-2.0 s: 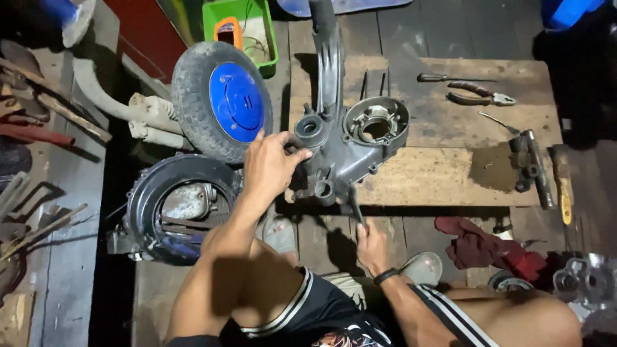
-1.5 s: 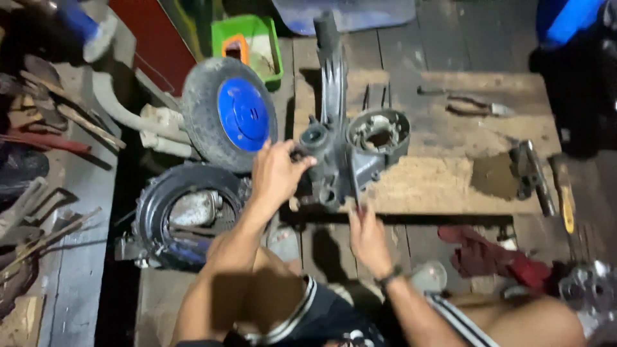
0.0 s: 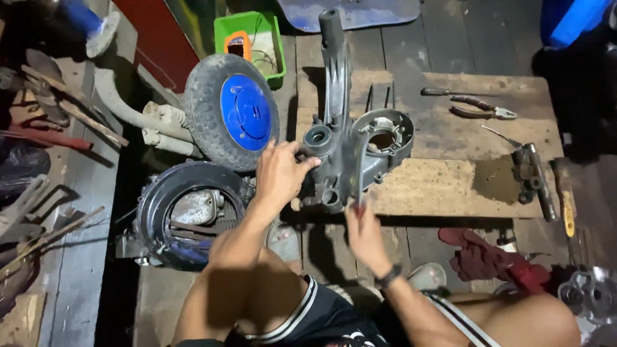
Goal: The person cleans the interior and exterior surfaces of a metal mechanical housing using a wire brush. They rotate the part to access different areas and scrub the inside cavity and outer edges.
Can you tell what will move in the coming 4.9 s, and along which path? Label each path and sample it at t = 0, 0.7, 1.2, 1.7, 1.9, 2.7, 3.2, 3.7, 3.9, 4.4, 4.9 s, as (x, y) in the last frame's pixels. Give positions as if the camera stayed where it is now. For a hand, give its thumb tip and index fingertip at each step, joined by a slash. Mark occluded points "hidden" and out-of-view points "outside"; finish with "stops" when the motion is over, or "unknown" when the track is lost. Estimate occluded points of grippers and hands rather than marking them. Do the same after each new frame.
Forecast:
wire brush with red handle: (360, 176) (368, 150) (363, 176) (365, 167) (370, 144) (404, 152) (370, 154) (372, 160) (364, 149) (364, 143) (366, 149)
right hand: (347, 211)/(351, 203) (354, 186)/(361, 178) (355, 211)/(359, 214) (357, 199)/(360, 202) (358, 182)/(366, 186) (405, 190)/(411, 179) (390, 195)/(379, 172) (398, 190)/(386, 175) (387, 189)/(374, 165) (380, 186)/(373, 161) (372, 193)/(369, 169)

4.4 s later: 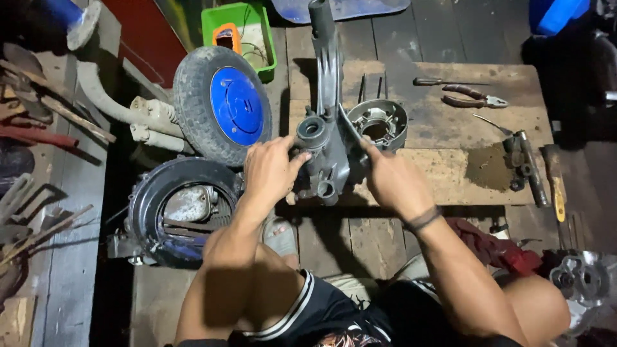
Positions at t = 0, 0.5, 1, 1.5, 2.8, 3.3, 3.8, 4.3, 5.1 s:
wire brush with red handle: (357, 135) (359, 142) (356, 143) (359, 130) (376, 159) (365, 156) (360, 178) (351, 136) (355, 120)
right hand: (374, 178)/(366, 153) (366, 185)/(363, 162) (365, 190)/(360, 157) (365, 173)/(366, 146) (412, 197)/(409, 186) (377, 194)/(374, 176) (358, 210)/(371, 194) (348, 169)/(363, 152) (346, 154)/(358, 135)

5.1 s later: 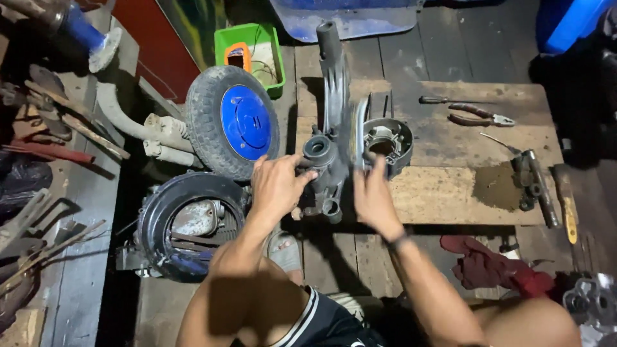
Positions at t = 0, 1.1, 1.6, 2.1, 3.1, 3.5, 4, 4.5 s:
wire brush with red handle: (360, 141) (394, 107) (453, 114) (443, 104) (418, 206) (362, 204) (355, 219) (356, 204)
right hand: (351, 174)/(363, 155) (389, 138)/(409, 122) (465, 153)/(474, 141) (458, 139)/(465, 127) (435, 168)/(439, 158) (373, 142)/(374, 138) (356, 167)/(357, 164) (363, 152)/(364, 147)

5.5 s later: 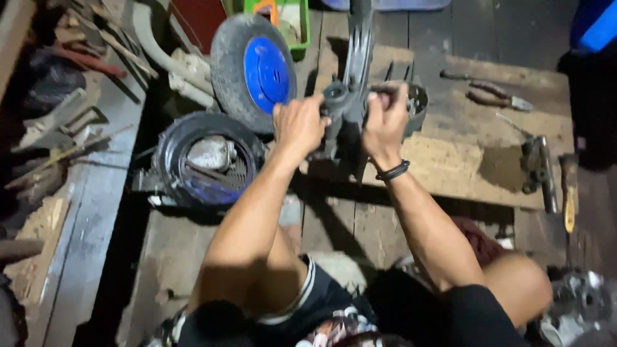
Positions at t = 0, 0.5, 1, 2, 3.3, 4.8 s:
grey metal engine housing: (351, 112) (355, 111) (356, 111) (356, 113) (356, 111) (366, 112)
wire brush with red handle: (362, 154) (363, 154) (390, 130) (397, 164) (399, 154) (494, 154)
left hand: (326, 121)/(322, 102) (325, 122)/(323, 102) (325, 122)/(322, 109) (328, 123)/(322, 101) (325, 120)/(320, 110) (327, 98)/(319, 54)
right hand: (372, 96)/(377, 90) (374, 96)/(377, 91) (410, 85)/(399, 85) (410, 120)/(406, 121) (484, 121)/(462, 132) (476, 117)/(481, 106)

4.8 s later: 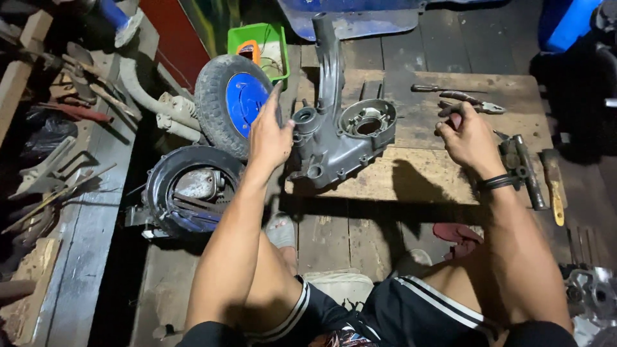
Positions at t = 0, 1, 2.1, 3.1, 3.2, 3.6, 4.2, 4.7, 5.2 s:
grey metal engine housing: (329, 132) (331, 129) (329, 131) (325, 135) (324, 135) (324, 133) (316, 138) stops
wire brush with red handle: (463, 159) hidden hidden (427, 200) (421, 204) (424, 203) (430, 199) (423, 217) (455, 166)
left hand: (290, 123)/(278, 85) (307, 130)/(294, 122) (306, 136)/(290, 127) (287, 134)/(277, 122) (286, 130)/(276, 120) (292, 134)/(277, 117) (258, 144)/(254, 130) (253, 129)/(254, 114) (240, 121)/(251, 107)
right hand: (439, 126)/(444, 115) (416, 132)/(430, 135) (393, 115)/(404, 123) (384, 137)/(399, 135) (391, 139)/(402, 139) (380, 168)/(387, 146) (357, 190)/(365, 177) (345, 202)/(353, 191) (417, 93)/(445, 69)

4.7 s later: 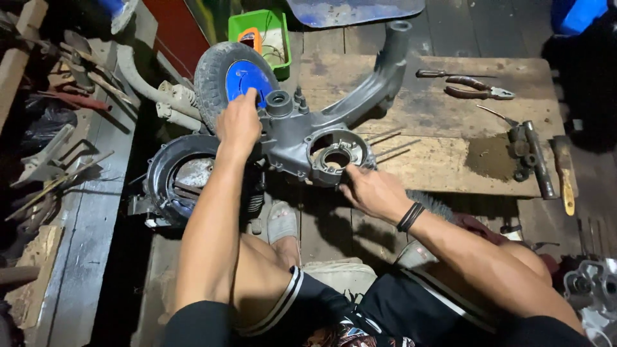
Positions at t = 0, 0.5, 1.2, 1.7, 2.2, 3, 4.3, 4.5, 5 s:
grey metal engine housing: (313, 122) (313, 124) (311, 124) (314, 123) (317, 123) (327, 125) (338, 129) stops
wire brush with red handle: (424, 205) (459, 153) hidden hidden hidden hidden hidden hidden hidden
left hand: (252, 117)/(253, 102) (238, 109)/(249, 94) (238, 111)/(247, 92) (246, 104)/(255, 91) (293, 138)/(248, 124) (298, 157)/(276, 132) (299, 152)/(286, 122) (292, 146)/(290, 114) (294, 142)/(295, 112)
right hand: (345, 191)/(354, 180) (420, 77)/(450, 51) (415, 65)/(423, 41) (411, 73)/(415, 46) (427, 92)/(430, 68) (440, 113)/(444, 93) (446, 141)/(457, 121) (446, 160)/(452, 134) (444, 187)/(445, 154)

